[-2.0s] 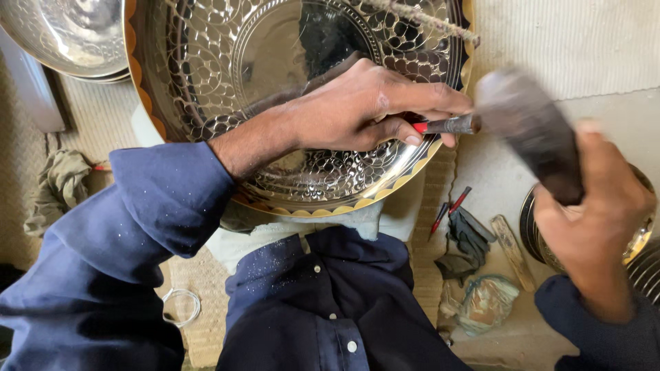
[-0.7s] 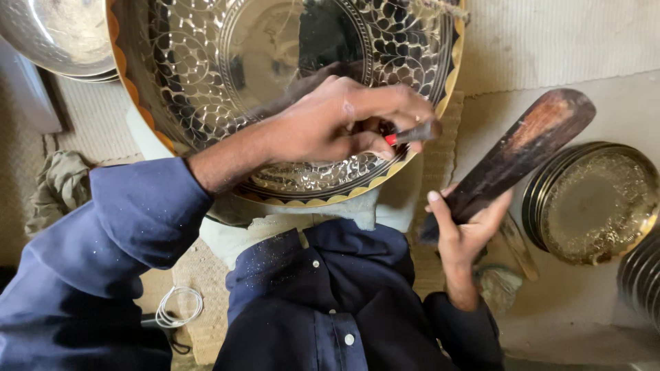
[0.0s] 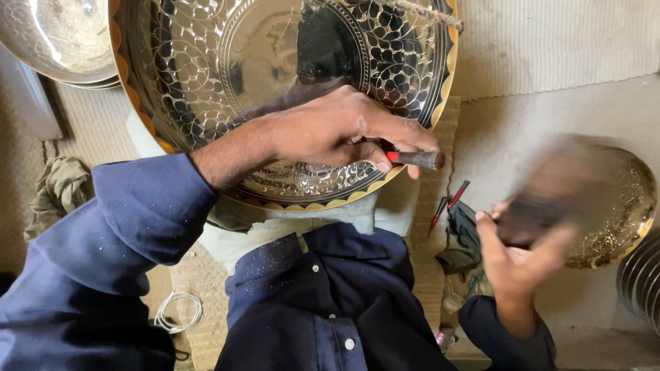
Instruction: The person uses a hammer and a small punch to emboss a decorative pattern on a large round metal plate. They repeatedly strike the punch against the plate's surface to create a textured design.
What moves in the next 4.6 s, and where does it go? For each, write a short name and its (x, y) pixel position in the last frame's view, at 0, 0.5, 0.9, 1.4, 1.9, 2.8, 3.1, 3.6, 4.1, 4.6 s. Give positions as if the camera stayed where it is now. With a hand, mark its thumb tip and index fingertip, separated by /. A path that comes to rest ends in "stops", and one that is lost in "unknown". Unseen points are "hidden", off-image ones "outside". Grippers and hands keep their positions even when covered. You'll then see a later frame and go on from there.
small metal punch with red tape: (414, 159) (415, 144) (415, 142) (414, 143) (415, 145) (380, 107) (339, 127) (346, 135) (351, 139) (331, 140)
dark flat wooden mallet: (544, 198) (552, 190) (585, 141) (515, 151) (506, 154) (552, 189) (491, 137) (591, 104) (485, 77) (494, 77)
left hand: (377, 150)/(440, 141) (396, 162)/(437, 127) (396, 157)/(438, 125) (398, 158)/(437, 124) (394, 153)/(440, 124) (377, 128)/(394, 83) (355, 150)/(341, 99) (351, 157)/(346, 112) (355, 161)/(350, 116) (345, 156)/(328, 121)
right hand: (492, 209)/(581, 193) (504, 206)/(550, 186) (506, 189)/(543, 168) (517, 186)/(553, 140) (513, 191)/(551, 153) (460, 190)/(551, 168) (429, 183)/(466, 162) (517, 161)/(602, 101) (492, 141)/(502, 67) (497, 136)/(504, 66)

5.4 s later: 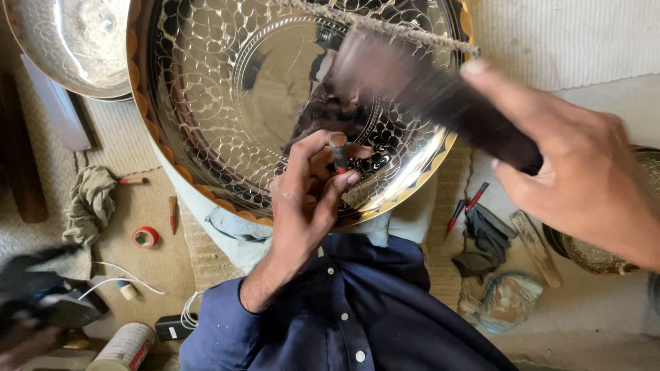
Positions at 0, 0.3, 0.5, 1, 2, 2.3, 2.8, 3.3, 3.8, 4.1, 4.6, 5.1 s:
dark flat wooden mallet: (438, 98) (431, 111) (445, 91) (429, 129) (480, 95) (431, 131) (451, 96) (434, 114) (432, 125) (449, 94) (434, 110) (442, 102)
right hand: (494, 154)/(476, 62) (504, 158)/(465, 92) (501, 149)/(487, 68) (520, 154)/(459, 112) (503, 155)/(504, 92) (510, 154)/(456, 108) (494, 160)/(503, 73) (500, 156)/(466, 107) (505, 152)/(464, 100) (498, 145)/(500, 78) (516, 145)/(476, 95) (524, 137)/(499, 88)

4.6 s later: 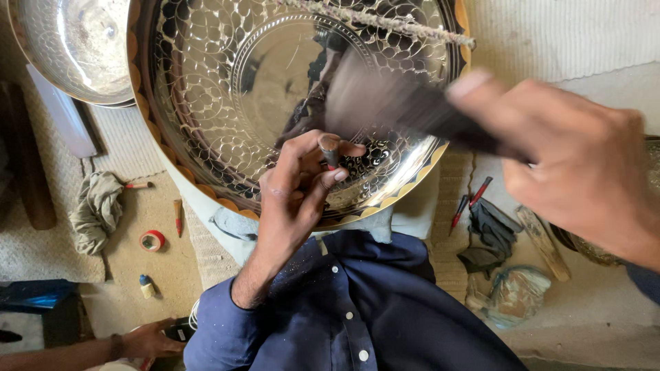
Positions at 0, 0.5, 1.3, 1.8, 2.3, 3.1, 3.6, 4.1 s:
small metal punch with red tape: (331, 155) (330, 154) (330, 159) (329, 152) (330, 152) (333, 151) (294, 146) (316, 128)
dark flat wooden mallet: (428, 108) (436, 100) (419, 127) (415, 105) (453, 77) (464, 68) (474, 99) (511, 151)
left hand: (338, 170)/(331, 137) (338, 167)/(327, 136) (338, 164)/(322, 129) (339, 164)/(327, 131) (338, 165)/(330, 131) (337, 164)/(331, 130) (313, 153)/(297, 130) (337, 140)/(313, 110)
right hand: (514, 142)/(469, 92) (522, 133)/(492, 84) (515, 143)/(446, 111) (492, 137)/(454, 78) (492, 136)/(475, 61) (487, 135)/(491, 36) (494, 145)/(529, 86) (435, 182)/(472, 164)

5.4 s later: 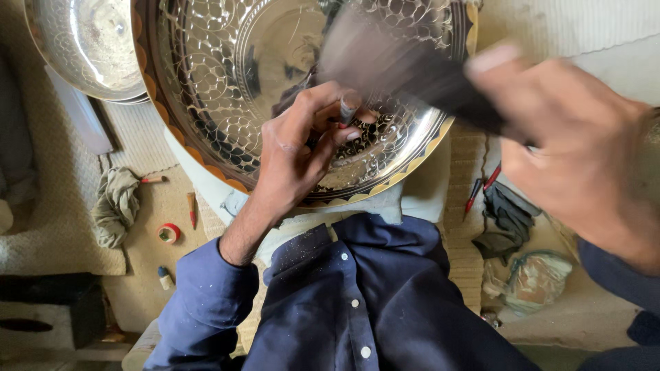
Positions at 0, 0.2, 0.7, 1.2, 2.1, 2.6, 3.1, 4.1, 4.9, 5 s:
dark flat wooden mallet: (433, 80) (452, 62) (419, 91) (428, 67) (468, 54) (424, 86) (621, 71) (474, 64) (450, 70) (444, 73)
left hand: (349, 125)/(348, 93) (349, 124)/(348, 91) (352, 127)/(346, 100) (351, 128)/(352, 95) (344, 127)/(339, 93) (355, 121)/(347, 98) (346, 131)/(345, 101) (337, 134)/(347, 101) (340, 138)/(346, 100) (341, 137)/(347, 101)
right hand: (512, 117)/(486, 52) (506, 115)/(489, 53) (510, 112)/(467, 51) (498, 109)/(491, 38) (501, 106)/(517, 18) (506, 112)/(467, 51) (527, 110)/(546, 96) (490, 128)/(510, 44) (498, 129)/(497, 56) (502, 121)/(492, 64)

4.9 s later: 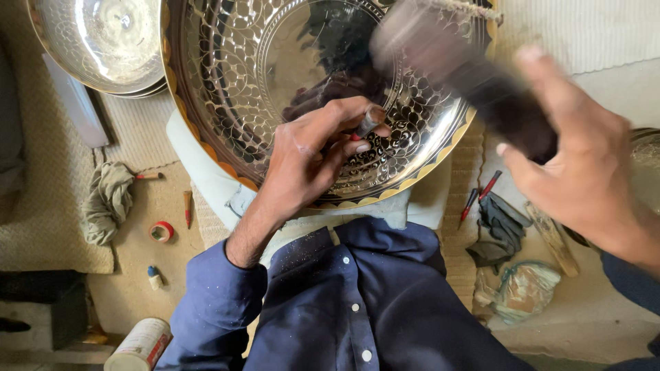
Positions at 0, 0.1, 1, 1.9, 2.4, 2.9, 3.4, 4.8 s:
small metal punch with red tape: (365, 126) (368, 125) (360, 126) (355, 138) (353, 133) (350, 136) (352, 140) (293, 114)
dark flat wooden mallet: (469, 80) (462, 83) (556, 58) (443, 108) (484, 70) (433, 103) (435, 114) (506, 87)
left hand: (356, 140)/(368, 102) (357, 138)/(369, 103) (355, 140)/(362, 104) (356, 155)/(356, 117) (357, 150)/(353, 115) (351, 148)/(348, 111) (354, 151)/(355, 115) (321, 133)/(287, 104)
right hand: (510, 140)/(520, 70) (513, 133)/(513, 77) (511, 129)/(542, 56) (534, 137)/(506, 89) (503, 139)/(506, 66) (505, 138)/(477, 76) (515, 136)/(476, 93) (509, 133)/(567, 72)

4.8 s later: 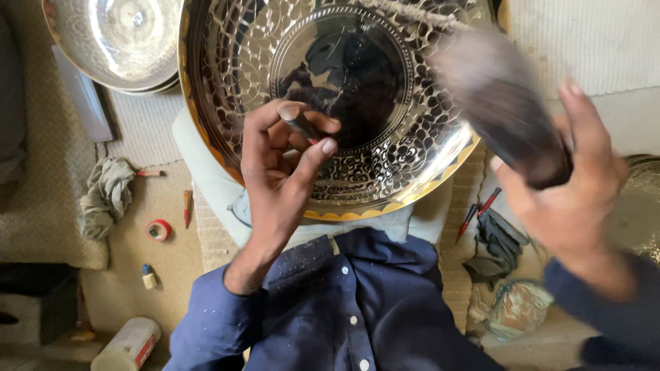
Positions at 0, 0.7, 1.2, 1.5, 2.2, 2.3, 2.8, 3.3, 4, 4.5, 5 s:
small metal punch with red tape: (302, 124) (405, 129) (405, 134) (415, 164) (425, 219) (427, 219) (423, 220) (425, 227) (424, 226) (430, 220) (441, 190)
dark flat wooden mallet: (505, 108) (562, 211) (558, 220) (550, 229) (540, 288) (539, 304) (485, 249) (539, 290) (483, 251) (546, 275) (502, 242)
left hand: (328, 142)/(298, 114) (396, 146)/(425, 108) (397, 159)/(423, 118) (401, 176)/(441, 150) (396, 211)/(454, 220) (394, 211)/(450, 219) (393, 216)/(450, 222) (396, 221)/(453, 230) (393, 221)/(448, 231) (404, 217)/(457, 218) (409, 184)/(471, 196)
right hand: (507, 151)/(563, 98) (466, 232)/(516, 204) (462, 241)/(510, 216) (461, 244)/(505, 229) (470, 270)/(546, 279) (475, 269)/(541, 285) (480, 266)/(506, 261) (501, 262)/(532, 259) (499, 266)/(516, 260) (506, 262)/(561, 278) (488, 253)/(534, 251)

